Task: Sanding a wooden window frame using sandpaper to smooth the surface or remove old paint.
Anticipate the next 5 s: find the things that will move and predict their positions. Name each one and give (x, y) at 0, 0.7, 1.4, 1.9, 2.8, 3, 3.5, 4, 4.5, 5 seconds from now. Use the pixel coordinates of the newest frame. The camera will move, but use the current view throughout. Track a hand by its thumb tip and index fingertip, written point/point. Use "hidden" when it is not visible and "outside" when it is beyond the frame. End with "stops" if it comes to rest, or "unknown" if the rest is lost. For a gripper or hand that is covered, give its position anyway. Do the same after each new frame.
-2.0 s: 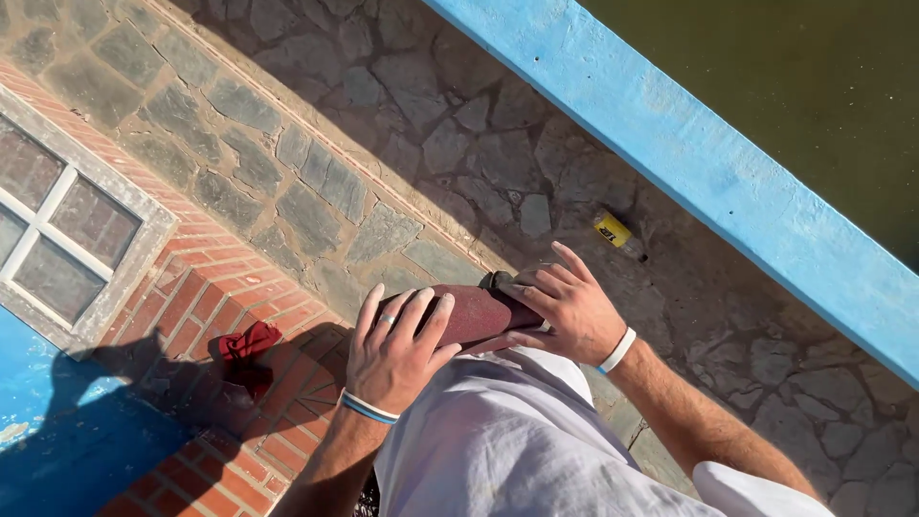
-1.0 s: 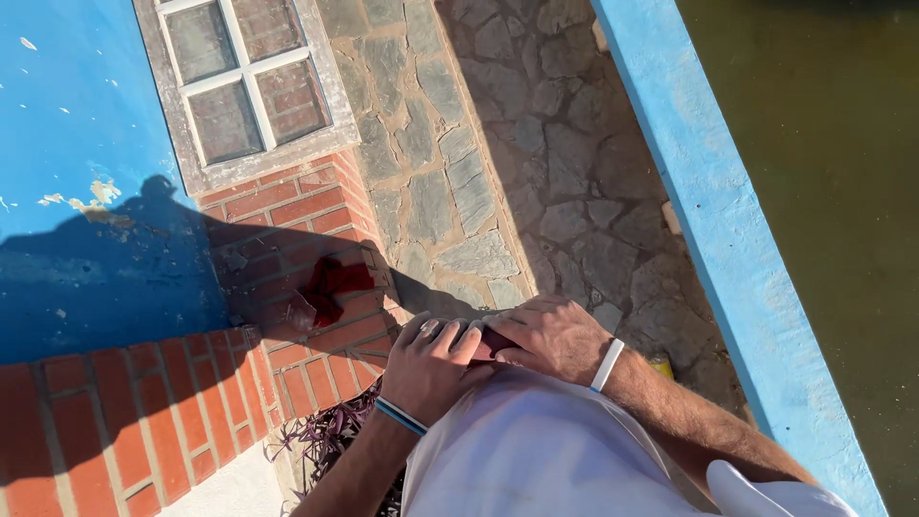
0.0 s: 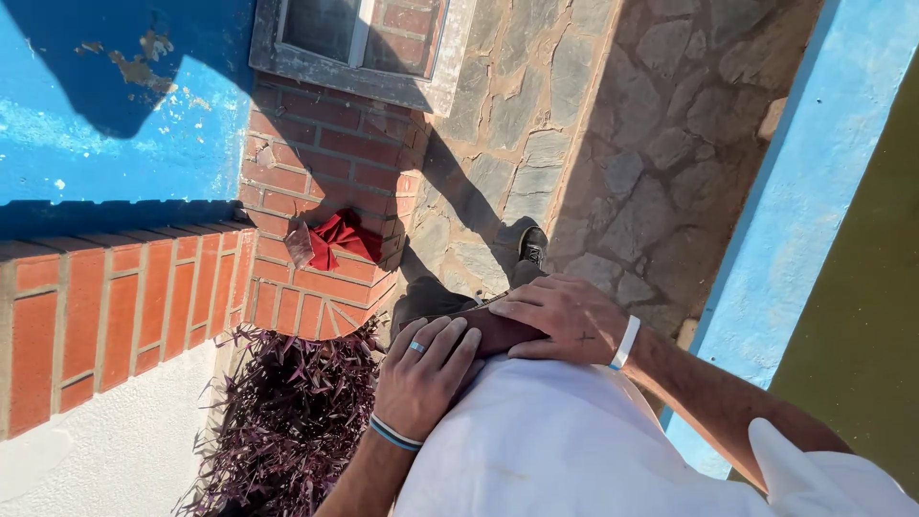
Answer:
large maroon sandpaper sheet: (488, 329) (399, 253) (385, 324) (332, 374) (281, 352) (280, 373) (267, 390) (255, 370) (242, 317) (269, 201)
small torn sandpaper piece: hidden hidden hidden hidden (433, 329) (426, 347) (407, 355) (387, 319) (456, 261) (473, 171)
left hand: (469, 362)/(470, 328) (419, 300)/(419, 293) (407, 291)/(408, 283) (400, 294)/(403, 280) (268, 278)/(253, 263) (284, 265)/(261, 259) (287, 273)/(278, 272) (297, 294)/(298, 306) (267, 345)/(246, 368) (458, 168)/(468, 170)
right hand: (510, 355)/(496, 307) (463, 284)/(458, 269) (433, 294)/(443, 274) (411, 324)/(410, 311) (425, 316)/(408, 287) (412, 347)/(398, 319) (402, 371)/(391, 352) (389, 333)/(392, 331) (457, 257)/(456, 257) (466, 179)/(476, 175)

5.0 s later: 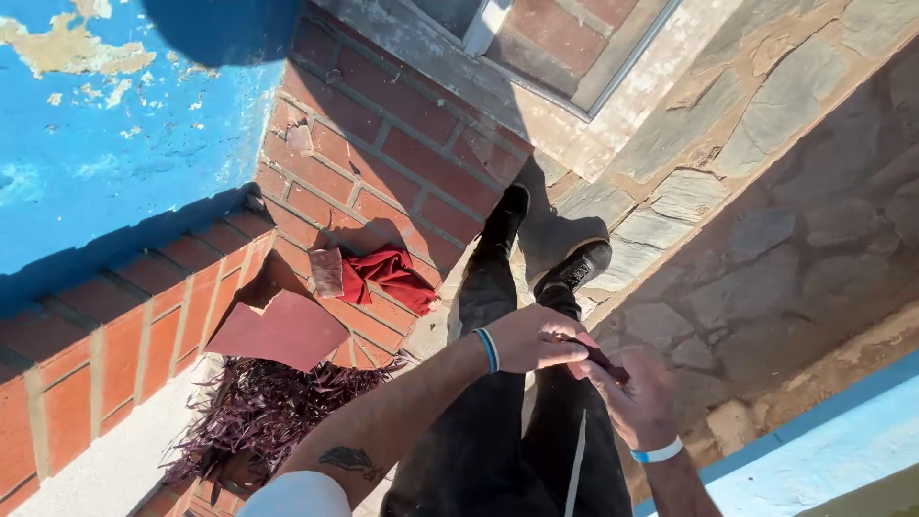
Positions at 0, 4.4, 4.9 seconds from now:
small torn sandpaper piece: (600, 360) (484, 53) (488, 63)
left hand: (581, 359)/(592, 349) (469, 49)/(486, 34) (474, 59)/(496, 42)

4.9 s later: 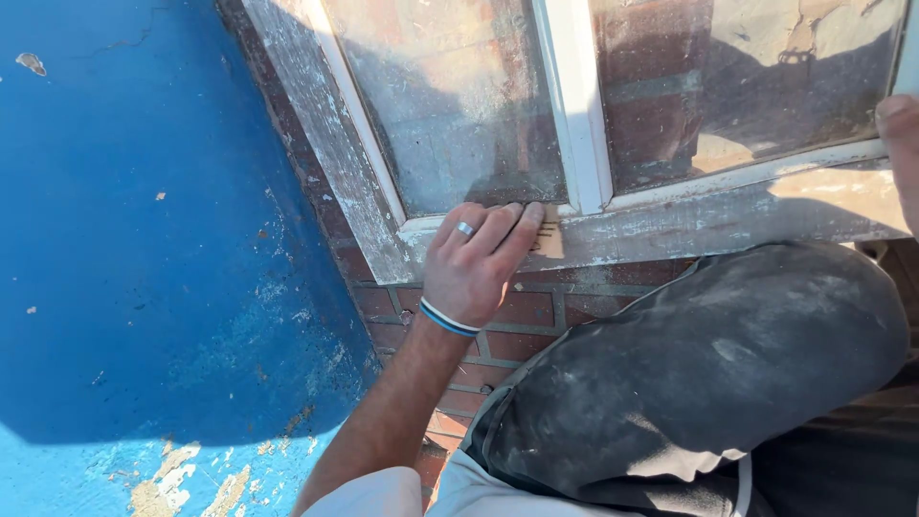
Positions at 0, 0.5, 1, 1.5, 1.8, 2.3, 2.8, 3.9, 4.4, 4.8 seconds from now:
small torn sandpaper piece: (543, 234) (462, 241) (566, 232) (506, 243) (514, 238) (472, 241) (569, 229) (509, 245) (464, 244) (461, 201)
left hand: (521, 241)/(535, 205) (452, 246)/(460, 217) (543, 239)/(559, 203) (493, 248)/(506, 216) (505, 236)/(517, 208) (473, 233)/(473, 214) (523, 227)/(529, 206) (487, 247)/(490, 219) (461, 247)/(460, 221) (465, 210)/(463, 188)

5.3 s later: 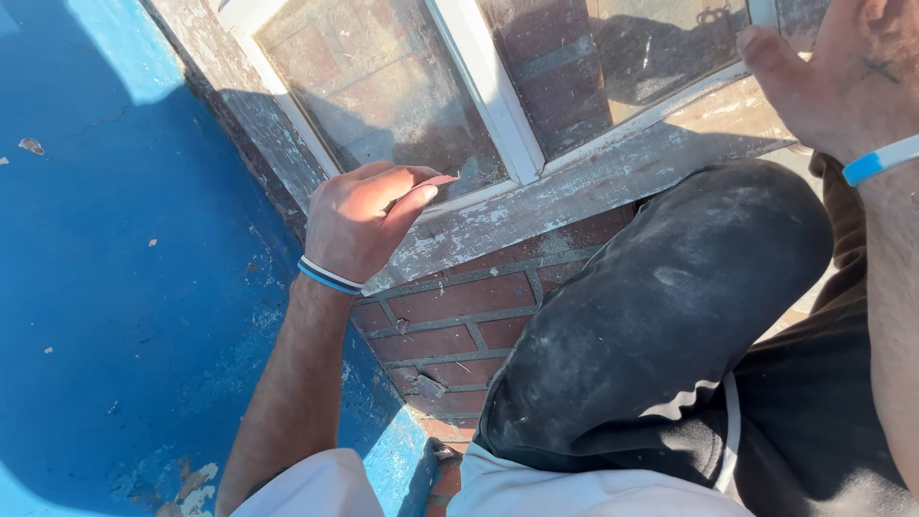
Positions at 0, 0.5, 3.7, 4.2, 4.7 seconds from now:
small torn sandpaper piece: (434, 182) (486, 224) (480, 174) (435, 198) (449, 197)
left hand: (431, 189)/(429, 180) (488, 220)/(499, 161) (482, 190)/(476, 173) (445, 205)/(441, 195) (435, 209)/(439, 203)
right hand: (757, 62)/outside (539, 171)/(537, 113) unknown

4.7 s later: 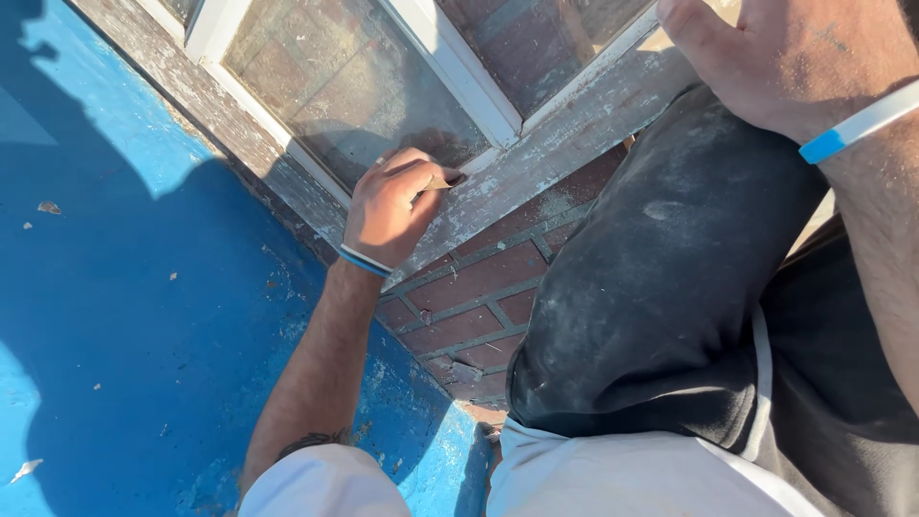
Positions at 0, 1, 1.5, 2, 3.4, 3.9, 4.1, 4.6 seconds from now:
small torn sandpaper piece: (442, 180) (446, 176) (412, 205) (400, 218) (385, 190) (385, 204) (382, 204) (375, 204)
left hand: (431, 195)/(434, 188) (431, 199)/(430, 194) (407, 215)/(406, 210) (408, 220)/(406, 211) (385, 200)/(378, 191) (342, 188)/(306, 179) (333, 194)/(305, 178) (343, 198)/(309, 190)

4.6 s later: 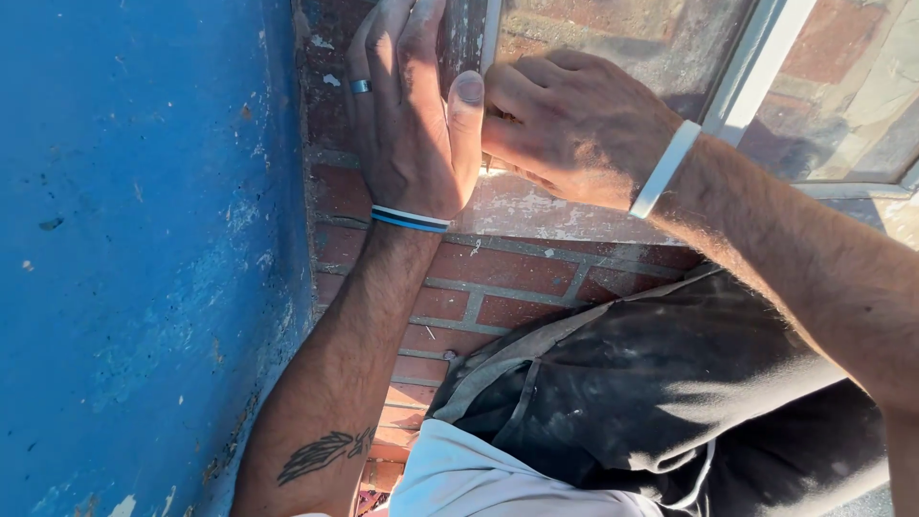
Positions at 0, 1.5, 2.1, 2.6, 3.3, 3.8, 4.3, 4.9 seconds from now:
small torn sandpaper piece: (492, 115) (490, 125) (610, 147) (625, 159) (513, 146) (493, 139) (491, 125) (519, 140)
right hand: (511, 160)/(502, 134) (513, 150)/(518, 139) (588, 165)/(587, 160) (605, 173)/(606, 162) (495, 156)/(511, 117) (493, 152)/(510, 110) (490, 155)/(506, 113) (539, 113)/(555, 104)

